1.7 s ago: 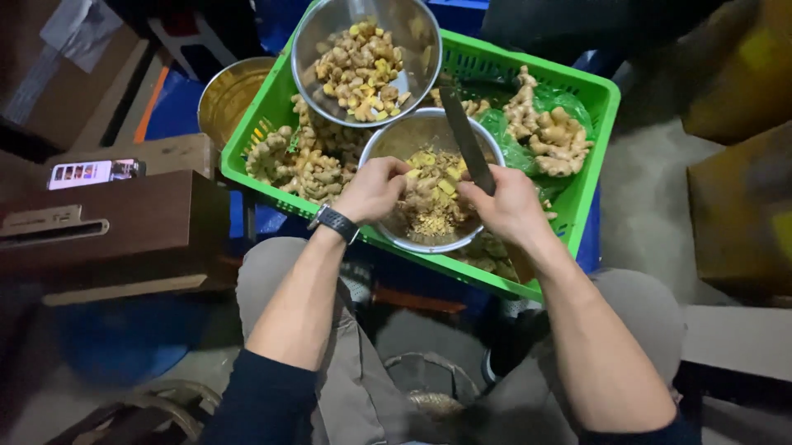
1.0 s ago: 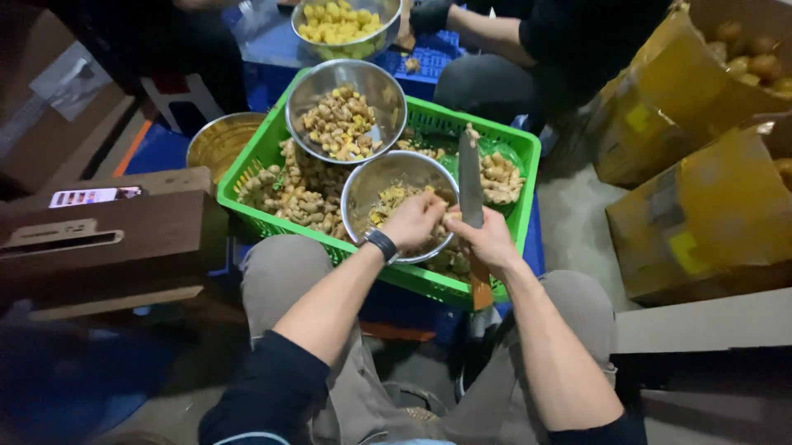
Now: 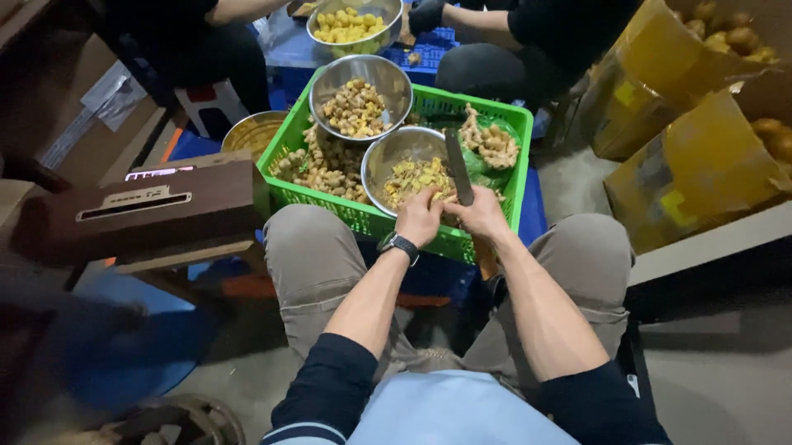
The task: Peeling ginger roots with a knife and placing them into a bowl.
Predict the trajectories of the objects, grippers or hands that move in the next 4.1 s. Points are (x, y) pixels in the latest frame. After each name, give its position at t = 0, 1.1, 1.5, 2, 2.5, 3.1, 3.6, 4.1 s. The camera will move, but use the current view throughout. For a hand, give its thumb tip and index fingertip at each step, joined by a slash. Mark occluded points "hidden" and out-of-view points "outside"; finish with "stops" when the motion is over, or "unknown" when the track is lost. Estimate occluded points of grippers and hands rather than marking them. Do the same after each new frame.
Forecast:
wooden-handled knife: (464, 192) (467, 187) (462, 187) (470, 187) (466, 188) (484, 179) (482, 187) (449, 98)
ginger piece: (442, 204) (442, 201) (445, 201) (445, 202) (442, 202) (414, 186) (411, 183) (394, 180)
small ginger knob: hidden hidden hidden hidden hidden (462, 177) (461, 186) (428, 105)
left hand: (441, 201)/(441, 190) (433, 189)/(433, 188) (430, 183)/(435, 202) (432, 176)/(439, 200) (435, 180)/(443, 197) (423, 174)/(426, 177) (414, 170)/(418, 176) (394, 167)/(404, 171)
right hand: (444, 203)/(452, 195) (445, 193)/(457, 201) (438, 202)/(450, 205) (444, 203)/(452, 206) (455, 178)/(451, 200) (451, 191)/(460, 172) (455, 191)/(466, 190) (421, 104)/(426, 104)

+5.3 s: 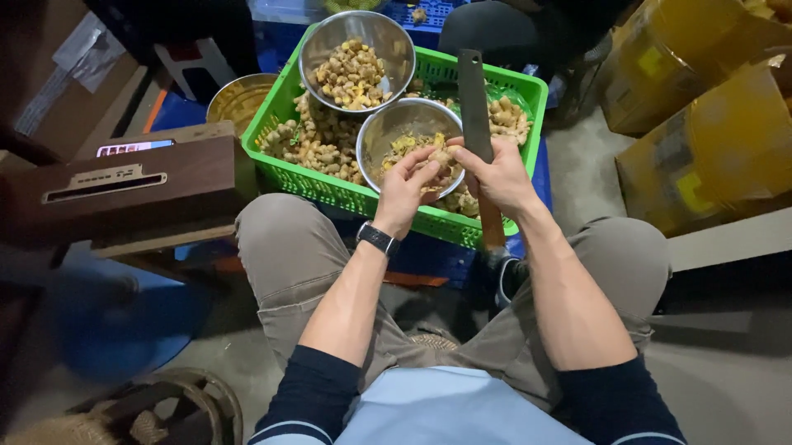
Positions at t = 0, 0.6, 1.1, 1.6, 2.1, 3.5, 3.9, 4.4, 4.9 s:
wooden-handled knife: (478, 142) (479, 140) (482, 148) (475, 161) (465, 163) (456, 155) (455, 156) (457, 101) (453, 90)
ginger piece: (437, 157) (445, 162) (442, 164) (436, 158) (430, 156) (433, 167) (427, 176) (434, 116) (427, 104)
left hand: (438, 161)/(437, 149) (436, 162)/(443, 154) (444, 174)/(442, 159) (427, 161)/(424, 155) (409, 152)/(425, 144) (422, 155)/(435, 170) (410, 146)/(439, 178) (423, 100)/(427, 125) (407, 84)/(433, 118)
right hand: (455, 150)/(451, 141) (466, 140)/(456, 147) (467, 141)/(459, 152) (451, 165)/(454, 173) (443, 174)/(452, 179) (430, 179)/(434, 157) (436, 168)/(447, 171) (444, 98)/(443, 121) (442, 90)/(436, 106)

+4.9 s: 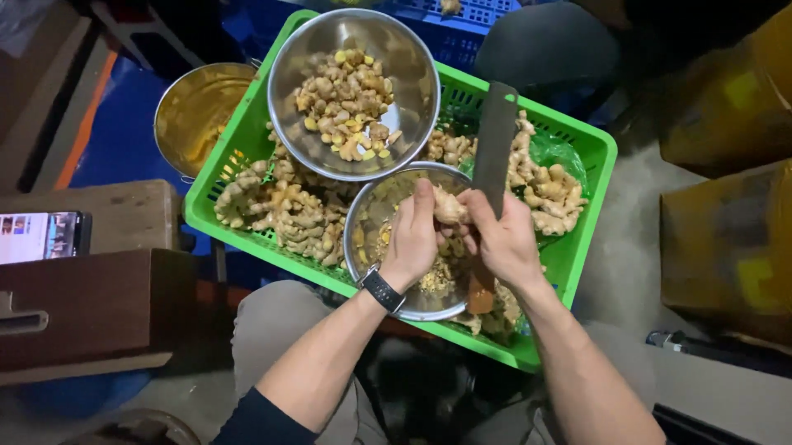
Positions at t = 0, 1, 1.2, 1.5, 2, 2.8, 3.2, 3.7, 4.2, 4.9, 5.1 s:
wooden-handled knife: (489, 192) (500, 193) (470, 204) (475, 195) (486, 181) (513, 187) (456, 135) (460, 200) (484, 221) (438, 225) (447, 231)
ginger piece: (448, 208) (448, 210) (456, 222) (457, 213) (463, 227) (395, 214) (341, 174) (374, 161) (426, 200) (398, 218) (406, 220)
small ginger knob: hidden hidden hidden hidden hidden (481, 214) (395, 143) hidden hidden hidden hidden
left hand: (422, 180)/(454, 225) (432, 183)/(450, 208) (444, 198)/(460, 218) (444, 202)/(462, 230) (447, 203)/(463, 241) (388, 194)/(392, 196) (320, 167)/(333, 159) (363, 160)/(377, 139) (437, 208)/(425, 178) (423, 223)/(412, 210) (425, 222)/(417, 210)
right hand: (473, 191)/(461, 208) (473, 219)/(478, 200) (448, 233)/(456, 207) (463, 218)/(462, 220) (478, 209)/(467, 229) (483, 215)/(470, 211) (416, 151)/(418, 161) (457, 214)/(451, 195) (482, 236)/(479, 193) (441, 244)/(440, 203) (447, 247)/(451, 197)

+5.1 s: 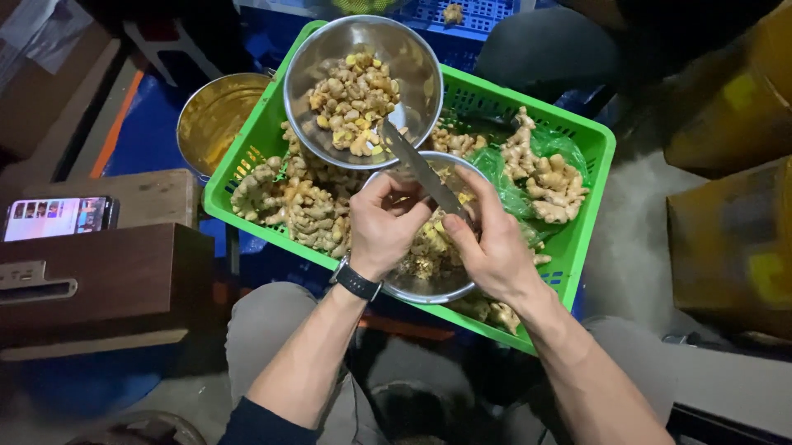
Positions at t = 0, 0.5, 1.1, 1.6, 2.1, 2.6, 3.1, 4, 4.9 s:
wooden-handled knife: (450, 204) (479, 193) (475, 206) (477, 201) (443, 220) (489, 196) (489, 196) (470, 199) (456, 224)
ginger piece: (412, 197) (454, 195) (428, 184) (423, 180) (408, 212) (422, 188) (417, 193) (424, 197) (418, 212)
left hand: (430, 199)/(422, 187) (446, 197)/(446, 182) (418, 187)/(428, 158) (409, 182)/(418, 174) (415, 202)/(410, 187) (430, 201)/(406, 165) (428, 206)/(408, 172) (422, 192)/(416, 187) (440, 209)/(435, 194)
right hand: (450, 218)/(454, 172) (497, 196)/(473, 182) (488, 214)/(470, 190) (489, 212)/(465, 193) (444, 238)/(449, 185) (485, 221)/(487, 178) (490, 213)/(490, 186) (478, 219)/(478, 181) (452, 237)/(453, 198)

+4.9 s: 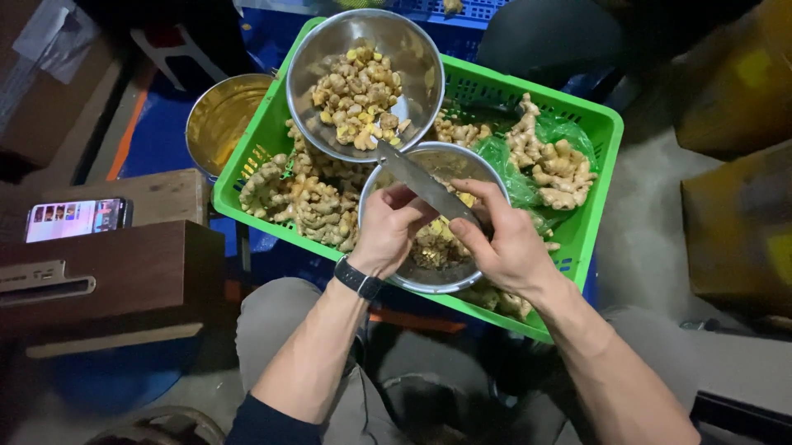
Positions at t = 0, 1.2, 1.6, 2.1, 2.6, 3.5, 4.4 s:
wooden-handled knife: (458, 211) (475, 202) (456, 199) (447, 210) (447, 209) (481, 198) (448, 208)
ginger piece: (420, 201) (437, 184) (427, 188) (414, 207) (418, 208) (435, 184) (418, 197)
left hand: (442, 198)/(436, 183) (428, 184)/(431, 166) (424, 183)/(424, 167) (421, 185)/(421, 175) (428, 193)/(425, 180) (427, 183)/(434, 163) (429, 189)/(432, 170)
right hand: (454, 224)/(454, 185) (484, 201)/(471, 180) (461, 215)/(462, 179) (437, 225)/(441, 180) (437, 224)/(448, 186) (476, 191)/(468, 169) (439, 219)/(439, 184)

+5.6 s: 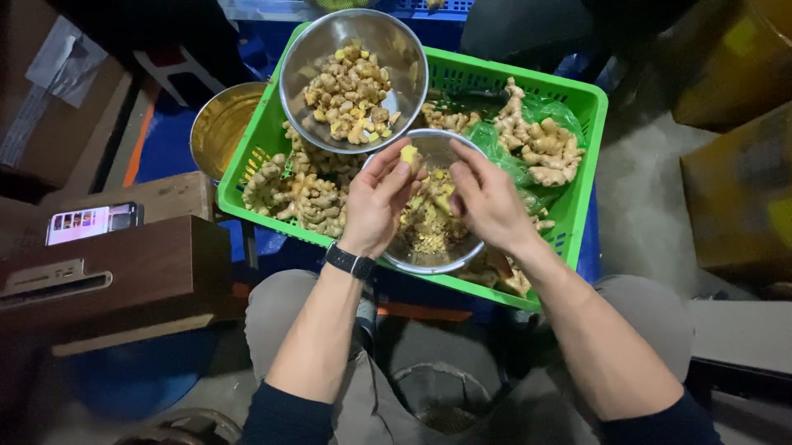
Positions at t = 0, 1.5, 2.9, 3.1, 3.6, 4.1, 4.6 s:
wooden-handled knife: (462, 167) (461, 163) (443, 170) (445, 166) (442, 174) (447, 168) (453, 165)
ginger piece: (410, 157) (423, 166) (421, 179) (423, 177) (421, 181) (425, 178) (425, 172)
left hand: (407, 166)/(405, 142) (418, 173)/(418, 146) (428, 182)/(425, 168) (425, 183)/(423, 168) (421, 181)/(422, 168) (420, 181)/(426, 167) (419, 177)/(425, 160)
right hand: (456, 167)/(450, 147) (455, 160)/(440, 142) (434, 186)/(435, 172) (439, 184)/(439, 178) (438, 191)/(435, 180) (438, 185)/(438, 173) (448, 182)/(442, 181)

